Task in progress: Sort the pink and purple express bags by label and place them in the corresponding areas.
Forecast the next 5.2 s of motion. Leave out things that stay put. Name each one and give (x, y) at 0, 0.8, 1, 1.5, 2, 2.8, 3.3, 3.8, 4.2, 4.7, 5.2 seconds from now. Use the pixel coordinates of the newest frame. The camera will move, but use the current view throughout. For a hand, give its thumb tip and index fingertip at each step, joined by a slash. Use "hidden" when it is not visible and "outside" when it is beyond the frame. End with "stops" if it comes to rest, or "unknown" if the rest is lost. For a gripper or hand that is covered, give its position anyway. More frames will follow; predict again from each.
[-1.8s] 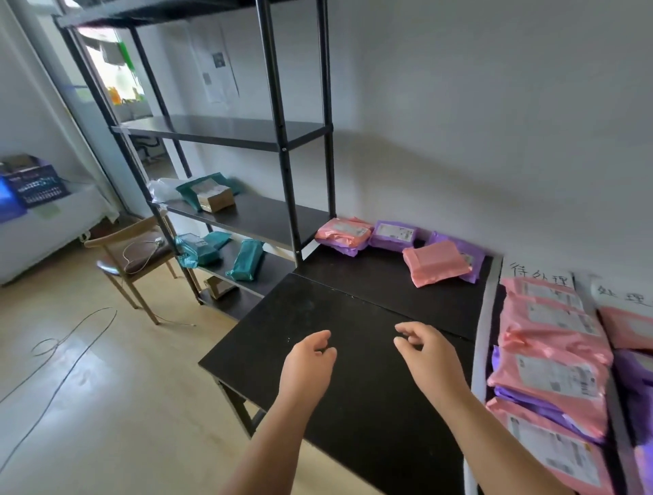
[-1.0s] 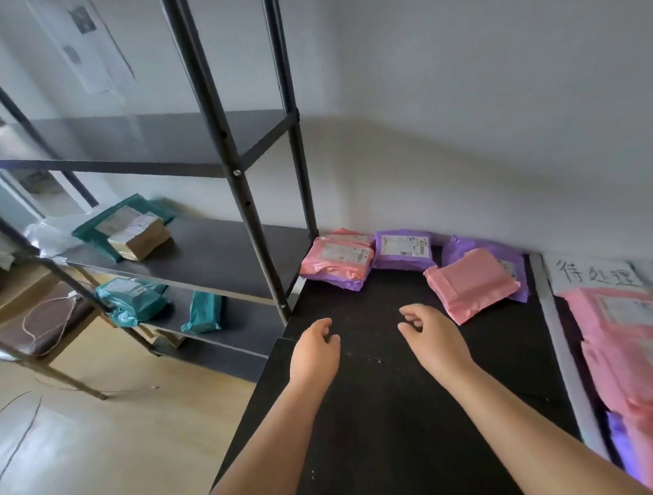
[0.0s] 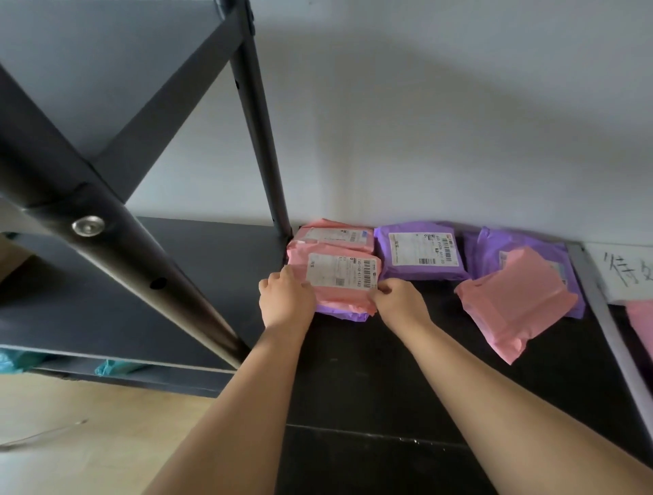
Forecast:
pink express bag: (335, 277) (469, 321) (636, 415) hidden hidden hidden hidden hidden hidden hidden hidden
left hand: (296, 282)/(292, 274) (406, 344)/(386, 333) (547, 448)/(497, 407) unknown
right hand: (370, 288)/(371, 287) (585, 354)/(581, 346) outside unknown

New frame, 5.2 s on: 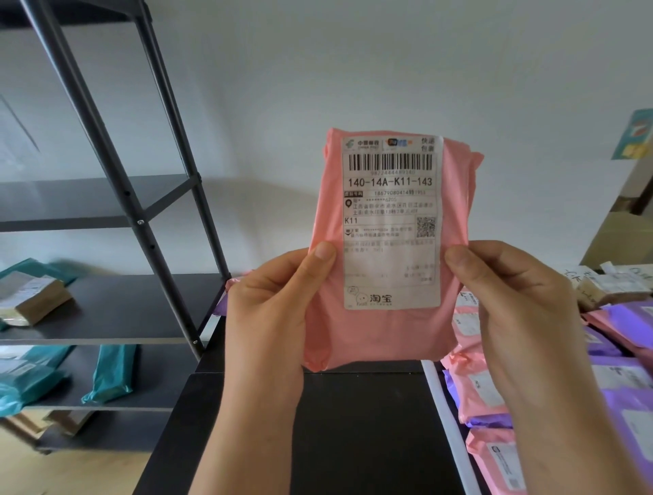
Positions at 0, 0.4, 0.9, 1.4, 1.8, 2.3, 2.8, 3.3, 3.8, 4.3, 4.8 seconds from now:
pink express bag: (390, 248) (387, 248) (383, 274) (383, 295) (376, 310) (420, 397) (494, 429) (602, 481) outside outside outside
left hand: (332, 251)/(343, 256) (332, 244)/(343, 250) (331, 264)/(329, 246) (345, 265)/(354, 268) (347, 306)/(345, 296) (391, 365)/(405, 358) (505, 387)/(514, 371) (651, 477)/(628, 472) outside outside (522, 444)/(513, 428)
right hand: (464, 252)/(443, 248) (459, 250)/(440, 248) (433, 263)/(430, 279) (425, 283)/(423, 299) (413, 317)/(416, 325) (484, 364)/(484, 349) (605, 419)/(602, 415) outside outside outside (590, 431)/(591, 441)

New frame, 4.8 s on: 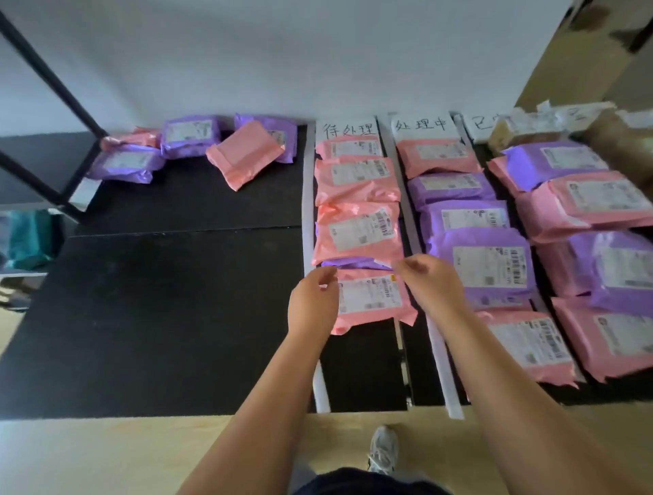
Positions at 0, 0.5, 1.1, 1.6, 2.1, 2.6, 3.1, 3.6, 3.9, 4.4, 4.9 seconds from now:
pink express bag: (245, 153) (245, 153) (245, 153) (242, 153) (229, 147) (150, 128) (46, 171) outside outside outside outside
left hand: (331, 277)/(332, 265) (177, 226)/(184, 214) (187, 179)/(189, 165) (222, 175)/(219, 167) (203, 160)/(202, 151) (90, 125)/(103, 135) outside outside outside outside outside
right hand: (393, 262)/(394, 271) (238, 226)/(244, 223) (246, 163)/(254, 152) (270, 149)/(273, 138) (263, 140)/(264, 129) (167, 115)/(191, 102) (82, 152)/(82, 125) (29, 149)/(28, 143) (5, 124)/(2, 120) outside outside

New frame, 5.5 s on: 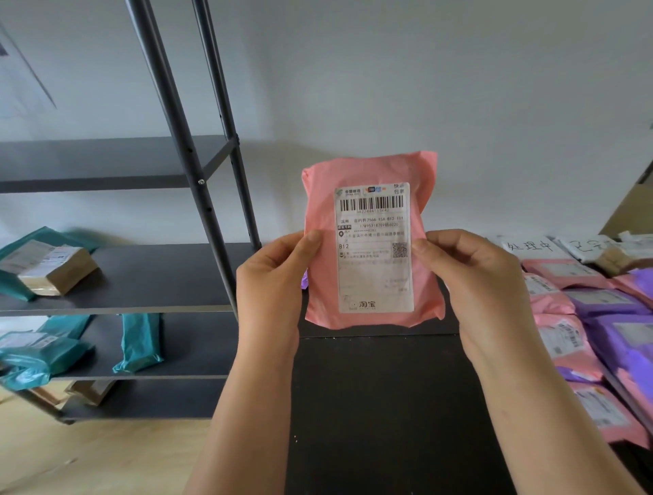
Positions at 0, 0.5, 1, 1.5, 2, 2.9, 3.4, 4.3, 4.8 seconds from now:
pink express bag: (371, 241) (399, 236) (389, 275) (377, 271) (372, 295) (565, 369) outside outside outside
left hand: (313, 234)/(319, 233) (368, 239)/(341, 221) (339, 241)/(342, 255) (327, 247)/(331, 249) (325, 262)/(339, 263) (513, 321)/(520, 314) (616, 450)/(593, 438) (616, 480)/(585, 455) (495, 386)/(471, 360)
right hand: (416, 243)/(414, 243) (442, 224)/(437, 225) (423, 253)/(427, 240) (415, 259)/(418, 240) (449, 252)/(447, 228) (621, 346)/(614, 351) outside outside (579, 385)/(566, 373)

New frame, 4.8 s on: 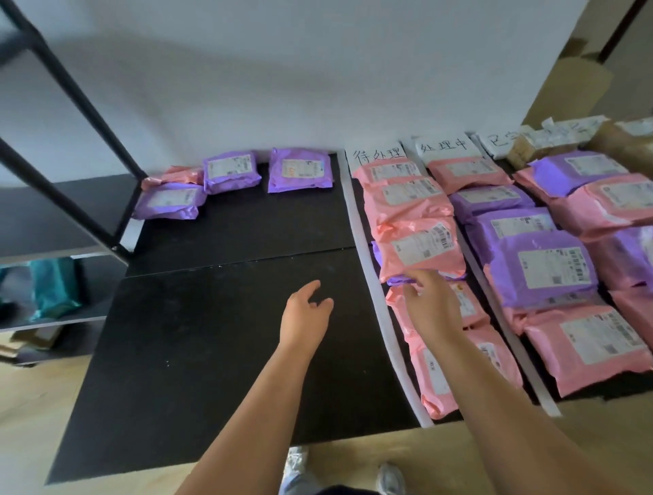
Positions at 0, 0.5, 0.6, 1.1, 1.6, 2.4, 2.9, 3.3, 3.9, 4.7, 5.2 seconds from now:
purple express bag with orange handwriting: (300, 169) (300, 169) (300, 169) (300, 169) (297, 170) (280, 167) (252, 169) (157, 169) (27, 189) outside (13, 198)
left hand: (327, 296)/(313, 274) (248, 231)/(243, 215) (249, 222)/(246, 206) (266, 183)/(263, 171) (273, 186)/(273, 182) (241, 166)/(235, 154) (213, 147)/(206, 145) (70, 146)/(90, 168) outside outside outside
right hand: (409, 285)/(403, 275) (310, 233)/(314, 219) (308, 222)/(313, 208) (317, 174)/(321, 169) (326, 173)/(330, 175) (302, 139)/(301, 141) (274, 121)/(265, 122) (208, 123)/(224, 99) (34, 158)/(56, 180) outside/(13, 197) (16, 163)/outside

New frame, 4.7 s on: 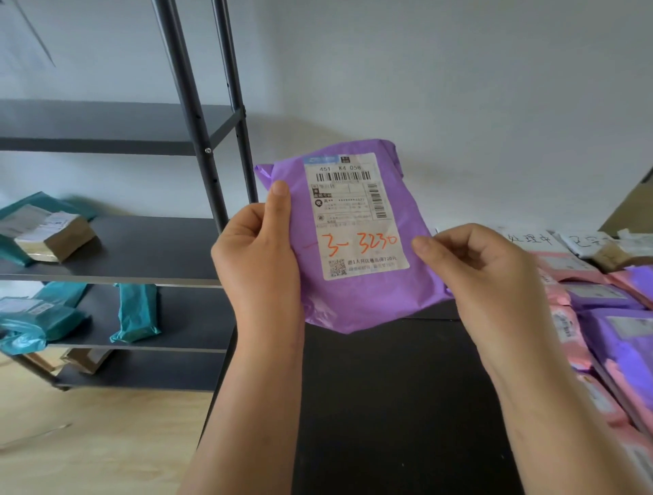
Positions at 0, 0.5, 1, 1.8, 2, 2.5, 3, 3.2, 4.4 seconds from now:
purple express bag with orange handwriting: (352, 237) (366, 245) (370, 245) (507, 332) (596, 373) outside outside outside outside
left hand: (278, 182)/(299, 225) (298, 195)/(311, 227) (303, 199)/(316, 233) (458, 285)/(468, 277) (548, 307)/(568, 308) outside outside outside outside
right hand: (419, 238)/(422, 249) (437, 226)/(432, 252) (442, 233)/(437, 253) (604, 329)/(602, 303) outside outside outside outside outside

